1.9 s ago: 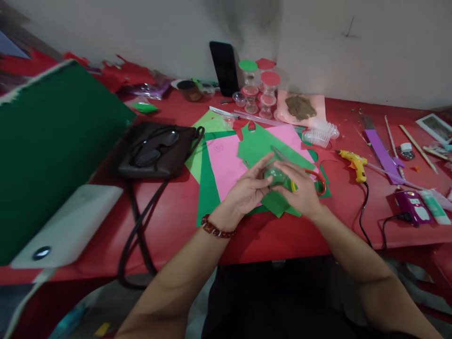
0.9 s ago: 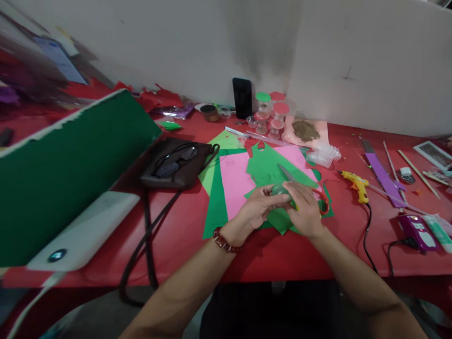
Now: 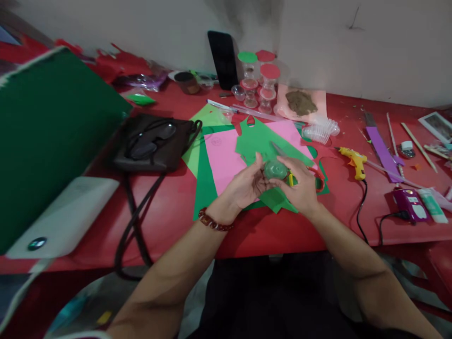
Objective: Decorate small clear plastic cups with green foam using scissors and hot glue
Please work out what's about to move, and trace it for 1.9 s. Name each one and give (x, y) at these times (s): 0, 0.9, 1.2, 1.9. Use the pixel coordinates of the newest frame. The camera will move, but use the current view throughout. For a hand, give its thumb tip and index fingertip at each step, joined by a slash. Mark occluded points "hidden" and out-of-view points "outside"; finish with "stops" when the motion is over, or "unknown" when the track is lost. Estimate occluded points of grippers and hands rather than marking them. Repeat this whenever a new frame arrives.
small clear plastic cup: (275, 170) (286, 163) (277, 172) (272, 178)
left hand: (265, 148)/(273, 168) (265, 177)/(263, 173) (242, 156)/(246, 153) (247, 157)/(246, 148)
right hand: (269, 177)/(271, 159) (278, 169)/(283, 155) (271, 177)/(273, 162) (273, 172)/(268, 166)

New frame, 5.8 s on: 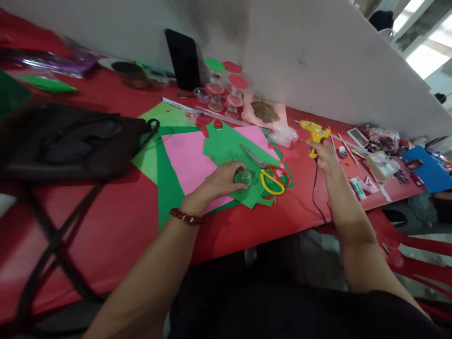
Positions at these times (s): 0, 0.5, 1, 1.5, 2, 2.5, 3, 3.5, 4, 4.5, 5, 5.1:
yellow hot glue gun: (315, 133) (299, 148) (289, 171) (283, 171) (281, 170) (282, 169) (283, 170) (284, 171) (286, 171) (286, 168) (282, 167) (282, 167)
right hand: (303, 139)/(309, 139) (283, 160)/(287, 160) (279, 181)/(278, 185) (269, 175)/(274, 186) (260, 171)/(276, 187) (260, 174)/(276, 189) (261, 176)/(276, 190) (262, 178)/(278, 191) (265, 176)/(282, 190) (264, 173)/(283, 188) (258, 172)/(277, 188) (258, 172)/(276, 187)

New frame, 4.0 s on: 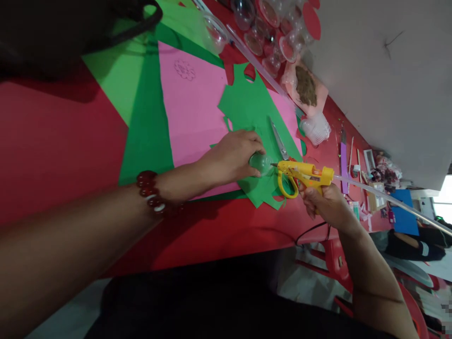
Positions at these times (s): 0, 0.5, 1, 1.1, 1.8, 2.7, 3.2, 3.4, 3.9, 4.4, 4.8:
yellow hot glue gun: (307, 175) (309, 173) (305, 169) (305, 168) (310, 172) (322, 174) (327, 182) (323, 180) (324, 185) (316, 176) (321, 173)
right hand: (303, 185)/(304, 203) (302, 181)/(307, 201) (299, 178)/(300, 198) (299, 177)/(301, 197) (301, 181)/(306, 201) (287, 174)/(286, 180) (290, 182)/(293, 190) (288, 180)/(292, 185) (286, 186)/(292, 197) (284, 176)/(291, 186) (287, 172)/(289, 184)

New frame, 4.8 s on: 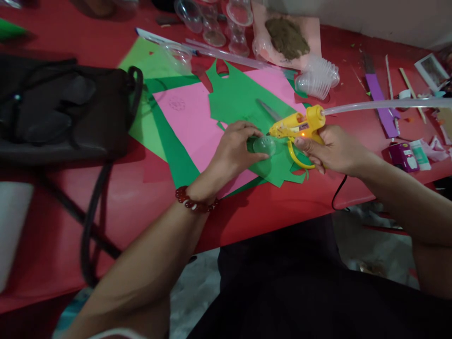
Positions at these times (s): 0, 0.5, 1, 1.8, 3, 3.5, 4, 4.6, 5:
small clear plastic cup: (179, 58) (179, 58) (179, 58) (182, 49) (291, 111) (271, 138) stops
yellow hot glue gun: (301, 125) (313, 121) (341, 117) hidden (340, 119) stops
left hand: (266, 154)/(263, 140) (266, 154)/(263, 140) (268, 153)/(262, 140) (268, 156)/(267, 141) (266, 155)/(263, 140) (277, 155)/(263, 114) (275, 147)/(268, 123) (277, 145)/(269, 123) (273, 147)/(265, 125)
right hand: (283, 142)/(295, 152) (300, 133)/(311, 150) (335, 130)/(339, 129) (198, 66)/(193, 53) (292, 109)/(301, 120) (270, 148)/(280, 145) (270, 146)/(274, 137) (270, 145)/(273, 136) (271, 145)/(271, 141)

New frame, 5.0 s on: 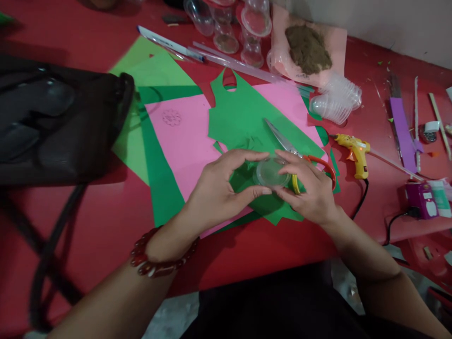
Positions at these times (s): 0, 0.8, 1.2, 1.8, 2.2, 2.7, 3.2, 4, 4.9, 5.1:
small clear plastic cup: (272, 172) (274, 172) (276, 168) (250, 183) (253, 177) hidden hidden hidden (275, 169) (258, 154)
left hand: (275, 191)/(270, 159) (263, 183)/(261, 144) (266, 185)/(264, 147) (267, 183)/(264, 145) (266, 181)/(263, 146) (279, 195)/(263, 132) (279, 193)/(292, 159) (277, 189)/(295, 159) (275, 188)/(263, 141) (277, 185)/(259, 136)
right hand: (274, 183)/(274, 180) (272, 186)/(273, 188) (266, 193)/(273, 182) (268, 190)/(246, 159) (264, 182)/(243, 156) (261, 182)/(248, 158) (259, 182)/(254, 168) (256, 180)/(253, 167) (321, 165)/(292, 119) (312, 167)/(293, 123)

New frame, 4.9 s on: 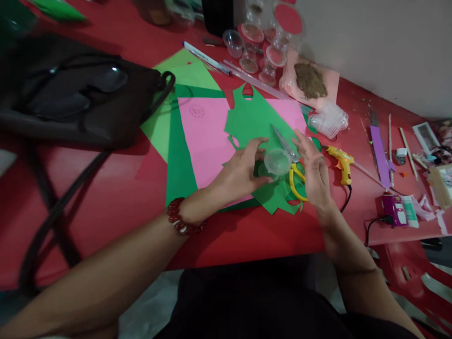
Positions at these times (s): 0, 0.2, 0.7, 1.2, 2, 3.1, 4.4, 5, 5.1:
small clear plastic cup: (269, 169) (274, 168) (275, 169) (267, 168) (271, 167) (275, 181) (273, 184) (275, 178) (273, 178)
small clear plastic cup: (278, 161) (268, 145) (268, 141) (284, 147) (284, 146) (282, 157) (280, 161) (282, 154) (278, 154)
left hand: (274, 181)/(269, 141) (278, 174)/(267, 136) (274, 171)/(275, 147) (278, 171)/(269, 157) (269, 159)/(272, 160) (271, 191)/(282, 146) (272, 195)/(276, 152) (280, 190)/(275, 149) (280, 190)/(274, 147)
right hand: (315, 158)/(295, 125) (308, 160)/(296, 128) (278, 189)/(290, 134) (291, 165)/(290, 136) (277, 188)/(301, 127) (267, 194)/(285, 136) (265, 198)/(277, 146) (264, 190)/(283, 137) (265, 189)/(281, 139)

